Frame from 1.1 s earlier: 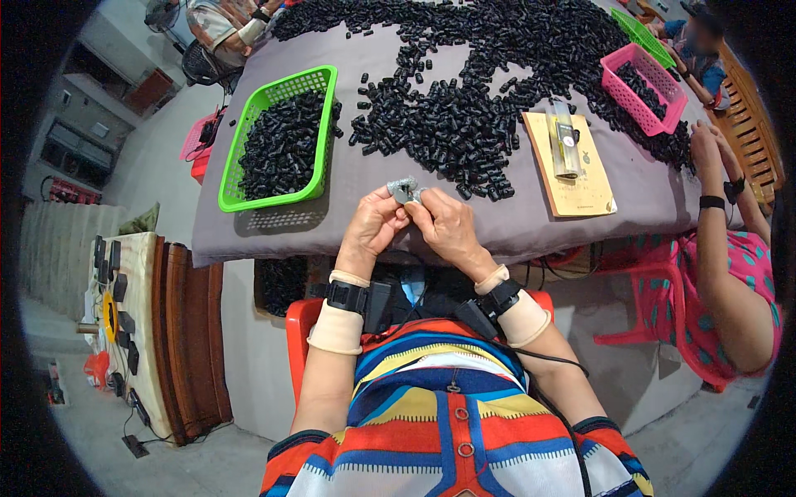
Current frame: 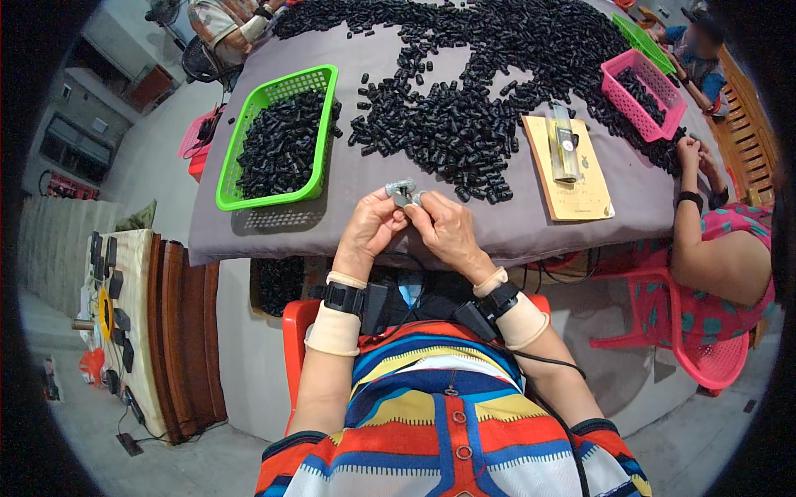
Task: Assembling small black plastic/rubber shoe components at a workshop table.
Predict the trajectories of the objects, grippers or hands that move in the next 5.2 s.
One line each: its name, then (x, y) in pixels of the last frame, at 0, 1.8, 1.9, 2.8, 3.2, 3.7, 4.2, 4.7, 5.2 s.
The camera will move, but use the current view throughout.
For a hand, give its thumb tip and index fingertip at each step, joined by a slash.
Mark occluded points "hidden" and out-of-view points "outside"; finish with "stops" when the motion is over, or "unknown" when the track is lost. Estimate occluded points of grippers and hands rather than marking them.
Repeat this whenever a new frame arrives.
small metal trimming blade: (403, 199) (438, 181) (439, 180) (441, 178) (434, 181) (429, 184) (410, 200) (408, 199) (420, 188)
small black plastic component: hidden hidden hidden (410, 172) (424, 193) (411, 193) (407, 190) (408, 191) (412, 196)
left hand: (400, 195)/(406, 186) (408, 161)/(408, 145) (422, 167)/(423, 149) (410, 179)/(409, 164) (423, 199)/(429, 192) (406, 193)/(410, 182) (401, 194)/(408, 180) (401, 195)/(409, 182) (405, 196)/(412, 186)
right hand: (413, 208)/(422, 209) (441, 186)/(442, 204) (444, 185)/(443, 203) (443, 183)/(444, 205) (438, 190)/(441, 208) (433, 193)/(441, 209) (419, 209)/(428, 211) (418, 208)/(427, 210) (423, 199)/(436, 205)

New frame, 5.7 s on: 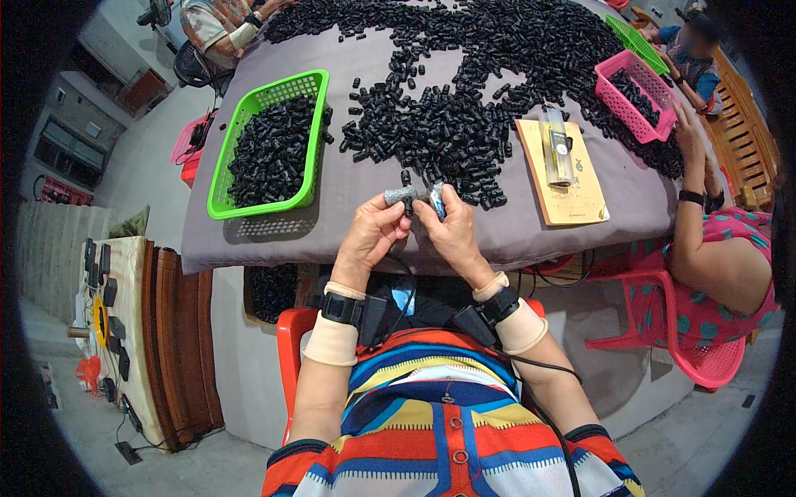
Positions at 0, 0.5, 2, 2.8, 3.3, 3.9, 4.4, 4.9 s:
small metal trimming blade: (424, 195) (409, 199) (397, 205) (397, 207) (401, 204) (419, 188) (430, 184) (429, 185)
left hand: (399, 205)/(407, 194) (394, 197)/(401, 189) (394, 201)/(401, 192) (394, 202)/(401, 193) (394, 203)/(400, 194) (286, 144)/(276, 129) (406, 176)/(398, 171) (403, 193)/(406, 185)
right hand: (418, 204)/(435, 207) (418, 212)/(428, 215) (404, 214)/(415, 218) (406, 216)/(416, 220) (408, 213)/(419, 218) (423, 196)/(432, 211) (433, 192)/(436, 209) (432, 193)/(437, 211)

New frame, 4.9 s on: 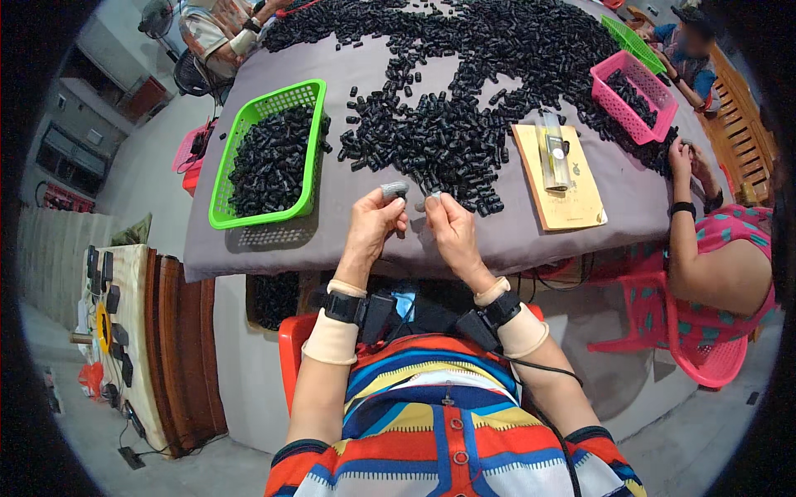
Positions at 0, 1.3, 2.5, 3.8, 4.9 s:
small metal trimming blade: (427, 193) (397, 214) (395, 215) (409, 200) (420, 197)
small black plastic component: (400, 196) (395, 205) (394, 207) (396, 212) hidden
left hand: (401, 201)/(404, 193) (389, 207)/(396, 199) (389, 209)/(396, 200) (393, 216)/(397, 202) (409, 185)/(415, 169)
right hand: (429, 200)/(434, 219) (406, 223)/(418, 226) (403, 224)/(414, 226) (417, 210)/(425, 219) (425, 205)/(432, 218)

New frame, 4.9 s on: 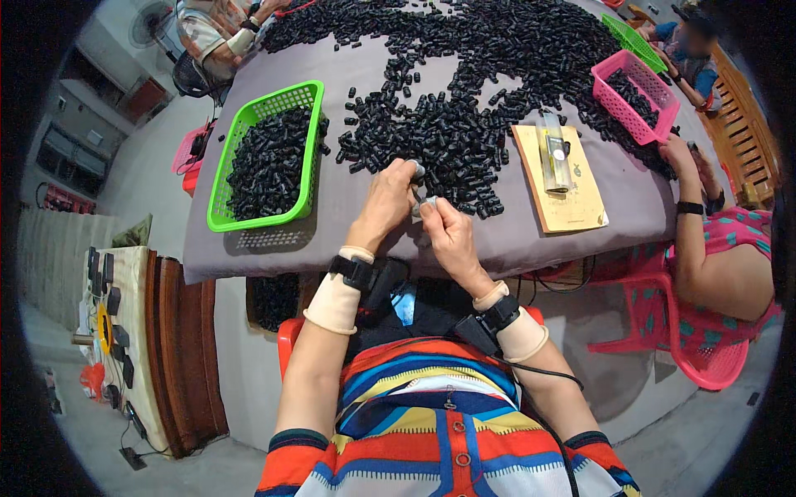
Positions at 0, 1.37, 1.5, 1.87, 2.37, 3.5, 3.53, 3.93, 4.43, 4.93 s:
small metal trimming blade: (419, 199) (397, 214) (397, 214) (395, 214) (394, 214) (394, 215) (394, 215) (394, 214) (413, 202) (445, 190)
small black plastic component: (417, 181) (395, 204) (395, 204) (395, 205) (394, 205) (394, 206) (394, 206) (394, 206) (398, 212) hidden
left hand: (408, 186)/(414, 171) (390, 215)/(395, 193) (390, 214)/(395, 194) (388, 211)/(397, 197) (389, 210)/(397, 200) (389, 212)/(397, 201) (389, 211)/(397, 200) (392, 213)/(397, 203) (389, 209)/(393, 197) (360, 173)/(360, 155)
right hand: (424, 207)/(431, 220) (406, 225)/(416, 226) (406, 224)/(417, 226) (406, 224)/(417, 226) (402, 224)/(415, 227) (403, 225)/(415, 229) (403, 225)/(415, 229) (401, 223)/(413, 226) (419, 214)/(428, 223) (446, 195)/(440, 215)

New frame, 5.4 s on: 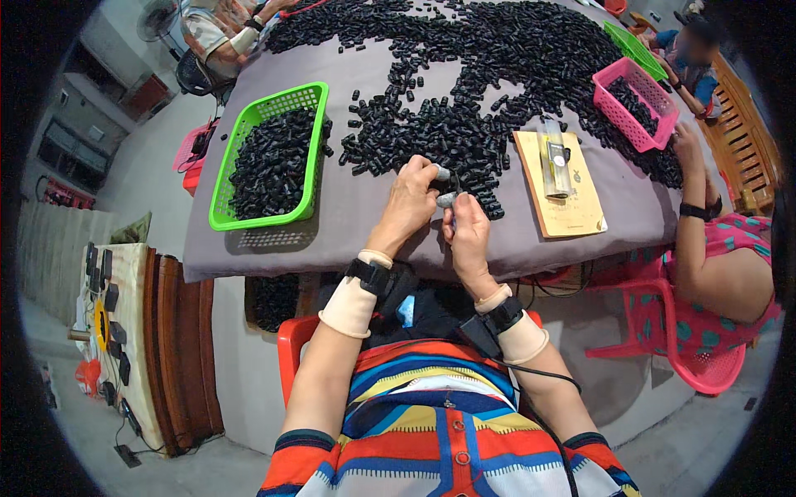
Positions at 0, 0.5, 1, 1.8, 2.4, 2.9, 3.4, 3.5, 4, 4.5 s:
small metal trimming blade: (456, 188) (440, 194) (420, 202) (421, 201) (415, 207) (409, 208) (399, 217) stops
small black plastic component: (439, 184) (413, 198) (409, 210) (402, 210) (410, 212) (400, 212) stops
left hand: (432, 187)/(437, 172) (408, 194)/(413, 189) (406, 212)/(412, 202) (397, 213)/(402, 200) (405, 211)/(412, 201) (393, 210)/(401, 198) stops
right hand: (463, 193)/(450, 214) (443, 200)/(439, 220) (425, 209)/(431, 224) (425, 210)/(434, 225) (422, 215)/(427, 224) (417, 218)/(428, 226) (411, 226)/(419, 230) (411, 225)/(421, 229) (406, 227)/(418, 230) (404, 226)/(416, 230)

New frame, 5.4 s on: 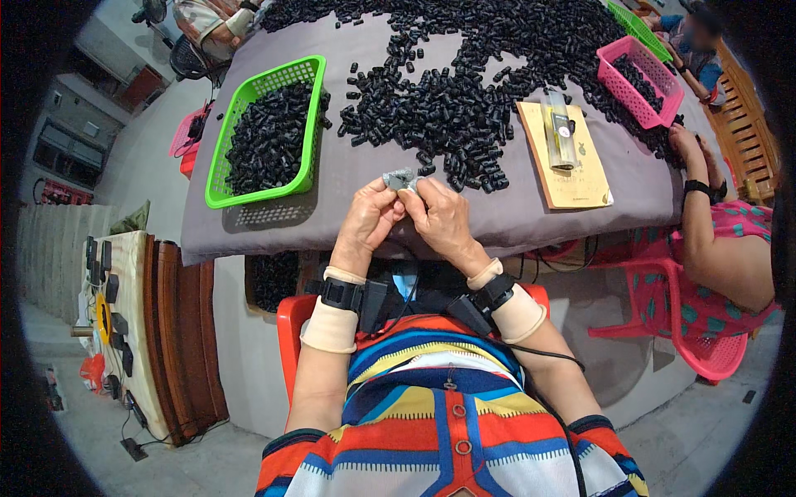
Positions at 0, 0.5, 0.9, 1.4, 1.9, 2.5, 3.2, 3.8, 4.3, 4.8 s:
small metal trimming blade: (399, 184) (397, 187) (396, 187) (398, 187) (409, 185) (439, 165) (448, 163) (416, 173) (400, 188) (399, 188)
small black plastic component: (427, 170) (427, 170) (427, 170) (427, 170) (427, 170) (427, 170) (419, 165) (401, 179) stops
left hand: (396, 185)/(403, 177) (393, 182)/(402, 175) (394, 182)/(402, 176) (395, 183)/(402, 176) (396, 181)/(405, 177) (309, 127)/(306, 115) (421, 173)/(418, 155) (393, 178)/(401, 168) stops
right hand: (405, 192)/(417, 196) (406, 197)/(419, 201) (406, 197)/(418, 200) (407, 198)/(420, 201) (413, 193)/(426, 200) (433, 177)/(439, 193) (455, 167)/(449, 191) (424, 184)/(434, 197) (411, 197)/(420, 199) (409, 197)/(420, 200)

